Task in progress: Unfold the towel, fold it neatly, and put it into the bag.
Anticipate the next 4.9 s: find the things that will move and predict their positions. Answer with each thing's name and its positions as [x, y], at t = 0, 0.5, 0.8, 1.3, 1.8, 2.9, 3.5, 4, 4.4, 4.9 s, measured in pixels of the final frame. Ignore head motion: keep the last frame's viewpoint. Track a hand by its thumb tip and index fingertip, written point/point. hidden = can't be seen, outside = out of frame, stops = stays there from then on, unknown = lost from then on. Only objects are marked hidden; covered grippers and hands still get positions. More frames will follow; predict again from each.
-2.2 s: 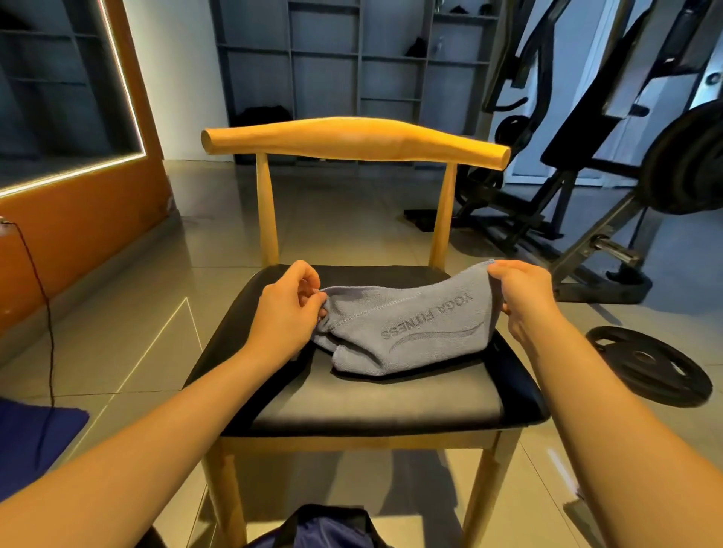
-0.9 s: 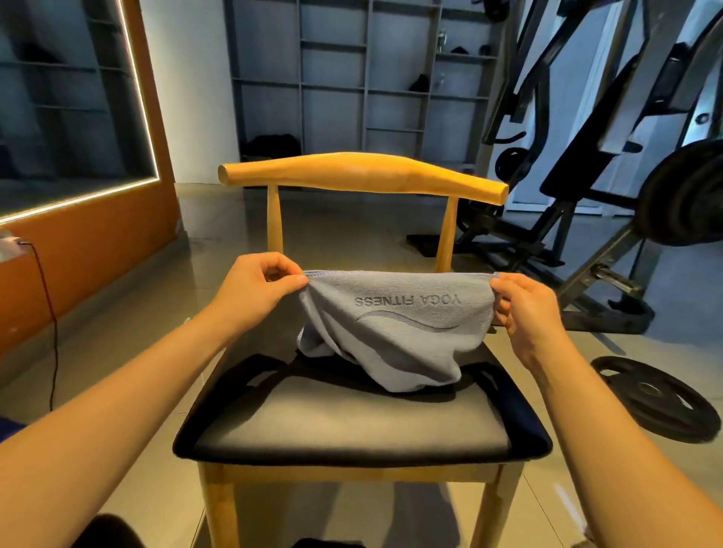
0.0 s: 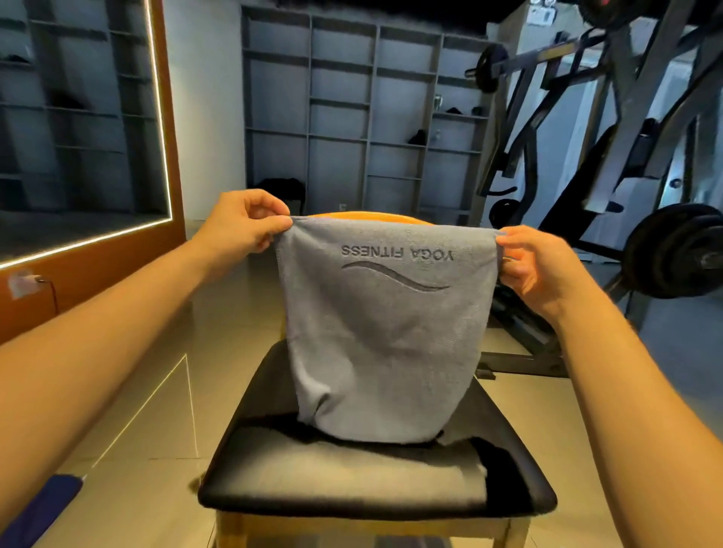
blue-grey Yoga Fitness towel: [384, 325] [374, 272] [363, 394] [363, 438] [365, 451] [364, 454] [363, 451] [366, 442] [369, 420] [369, 391]
left hand: [291, 219]/[290, 216] [281, 185]/[291, 184] [269, 398]/[276, 404] [262, 490]/[259, 498] [327, 380]/[325, 377] [318, 354]/[308, 355] [305, 348]/[306, 347] [312, 347]/[309, 347] [308, 326]/[306, 334] [300, 300]/[303, 301]
right hand: [494, 243]/[492, 238] [488, 229]/[482, 222] [475, 420]/[463, 426] [467, 489]/[460, 499] [435, 378]/[438, 384] [425, 363]/[433, 374] [431, 357]/[433, 356] [435, 358]/[436, 361] [435, 339]/[432, 343] [447, 319]/[444, 320]

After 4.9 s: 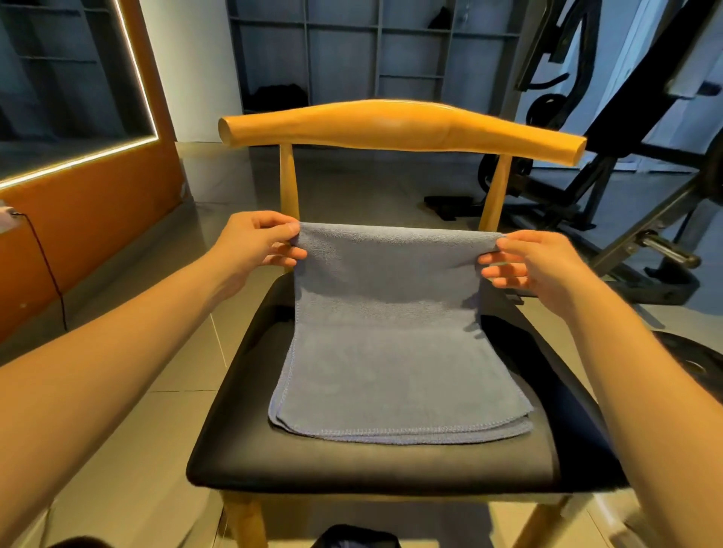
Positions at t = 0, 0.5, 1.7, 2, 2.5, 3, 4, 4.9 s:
blue-grey Yoga Fitness towel: [393, 337] [396, 381] [397, 398] [397, 385] [389, 388] [390, 366] [378, 370] [383, 364]
left hand: [298, 224]/[302, 226] [277, 345]/[284, 347] [271, 414]/[276, 425] [321, 345]/[308, 312] [312, 329]/[300, 335] [315, 385]/[301, 407] [312, 415]/[320, 404] [335, 411]/[340, 397]
right hand: [496, 244]/[491, 245] [520, 340]/[509, 340] [539, 376]/[543, 396] [479, 332]/[495, 353] [475, 357]/[476, 360] [427, 256]/[429, 249] [345, 469]/[361, 448] [391, 401]/[399, 419]

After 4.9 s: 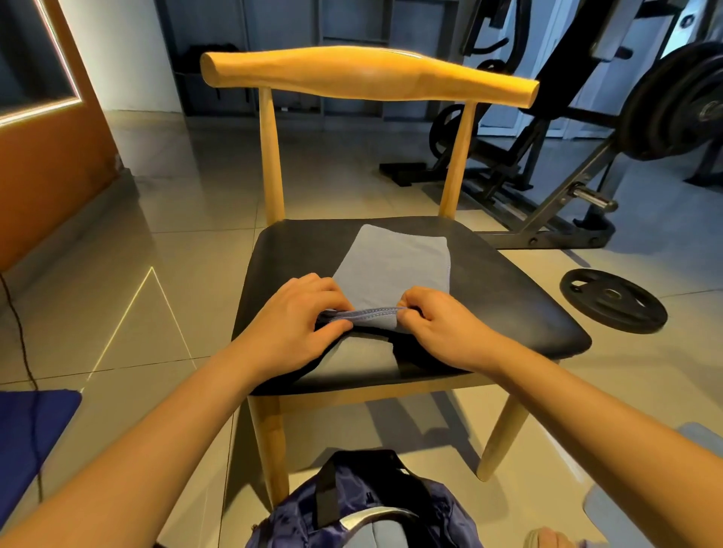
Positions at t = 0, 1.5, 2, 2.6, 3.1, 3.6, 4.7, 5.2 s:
blue-grey Yoga Fitness towel: [391, 278] [387, 288] [385, 289] [388, 289] [390, 299] [394, 292] [394, 276] [393, 272]
left hand: [354, 321]/[355, 311] [341, 327]/[340, 314] [337, 297]/[317, 324] [351, 325]/[346, 301] [348, 293]/[337, 312] [376, 313]/[374, 307] [379, 266]/[382, 273] [377, 259]/[385, 261]
right hand: [400, 309]/[406, 324] [425, 354]/[423, 344] [433, 315]/[445, 339] [422, 339]/[432, 324] [432, 317]/[461, 336] [429, 317]/[433, 327] [407, 285]/[410, 299] [406, 290]/[406, 282]

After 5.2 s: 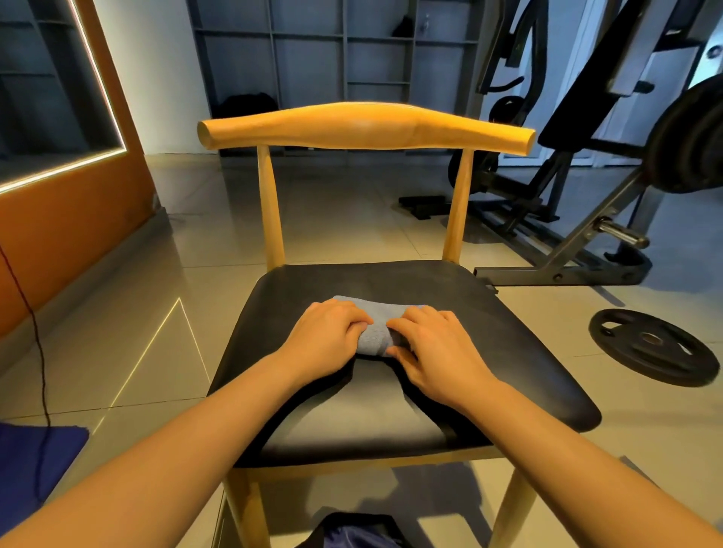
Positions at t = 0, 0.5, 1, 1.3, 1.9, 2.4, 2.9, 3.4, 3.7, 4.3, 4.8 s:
blue-grey Yoga Fitness towel: [377, 328] [381, 322] [388, 316] [392, 313] [390, 353] [375, 526] outside outside outside outside outside
left hand: [361, 314]/[372, 315] [366, 309]/[371, 315] [370, 291]/[368, 307] [365, 290]/[360, 306] [369, 305]/[352, 324] [353, 422]/[345, 434] [382, 541]/outside outside outside outside outside
right hand: [389, 349]/[391, 338] [395, 316]/[399, 319] [410, 294]/[413, 316] [418, 297]/[420, 306] [411, 316]/[424, 344] [331, 526]/[332, 499] outside outside outside outside outside

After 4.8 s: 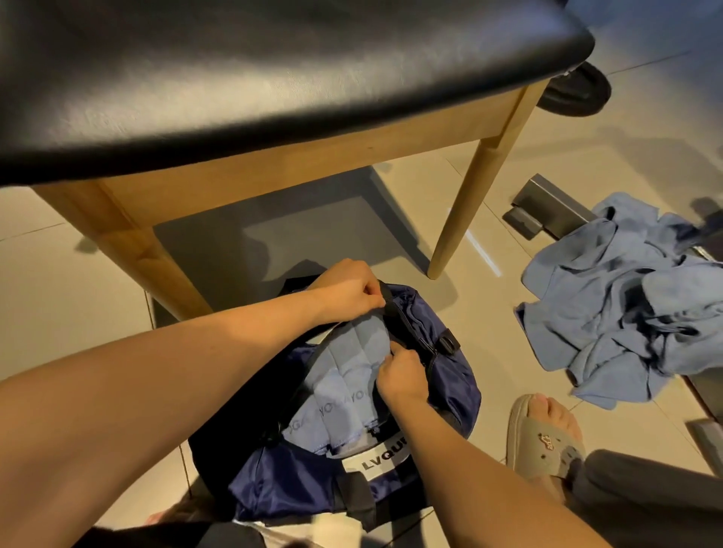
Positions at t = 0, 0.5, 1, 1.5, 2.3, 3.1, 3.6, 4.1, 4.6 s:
blue-grey Yoga Fitness towel: [377, 350] [377, 355] [391, 384] [405, 384] hidden hidden hidden hidden hidden
blue-grey Yoga Fitness towel: hidden hidden hidden hidden [610, 307] [647, 305] outside outside hidden
left hand: [382, 297]/[374, 308] [362, 292]/[350, 302] [330, 316]/[341, 315] [351, 334]/[345, 332] [573, 316]/[564, 305] [672, 232]/[669, 244] outside unknown
right hand: [384, 361]/[379, 354] [382, 369]/[391, 342] [323, 404]/[338, 350] [352, 413]/[348, 378] [639, 332]/[650, 318] [679, 250]/[669, 250] outside outside unknown

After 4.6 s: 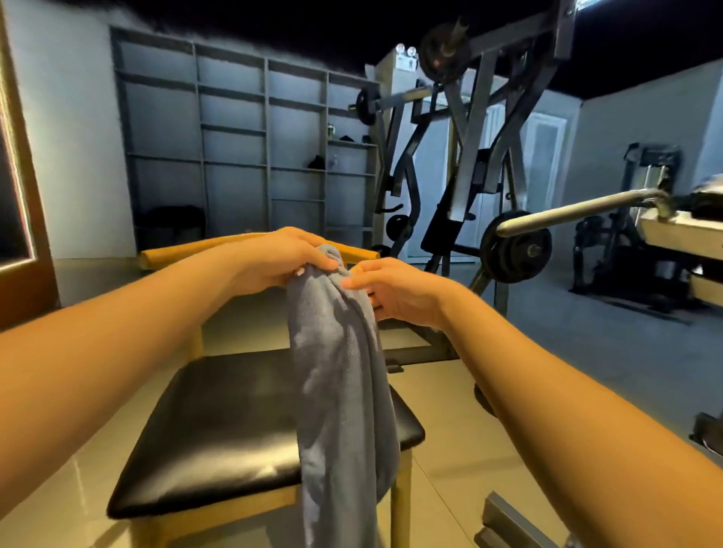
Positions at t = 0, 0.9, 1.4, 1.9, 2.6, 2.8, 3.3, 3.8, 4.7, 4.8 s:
blue-grey Yoga Fitness towel: [343, 407] [252, 362] [265, 396] [306, 391] [314, 438] [319, 445] [319, 448] [334, 463] [279, 400] [279, 401]
left hand: [341, 266]/[348, 265] [246, 206]/[243, 224] [207, 247]/[204, 248] [230, 300]/[227, 292] [235, 326]/[235, 331] [264, 377]/[265, 379] [286, 402]/[284, 404] [226, 377]/[229, 379] [179, 366]/[191, 363] [194, 369]/[205, 367]
right hand: [335, 281]/[333, 283] [270, 240]/[269, 246] [329, 274]/[331, 276] [270, 268]/[271, 273] [320, 404]/[323, 395] [369, 410]/[378, 408] [381, 473]/[386, 473] [417, 495]/[419, 479] [339, 392]/[342, 400] [335, 387]/[353, 397]

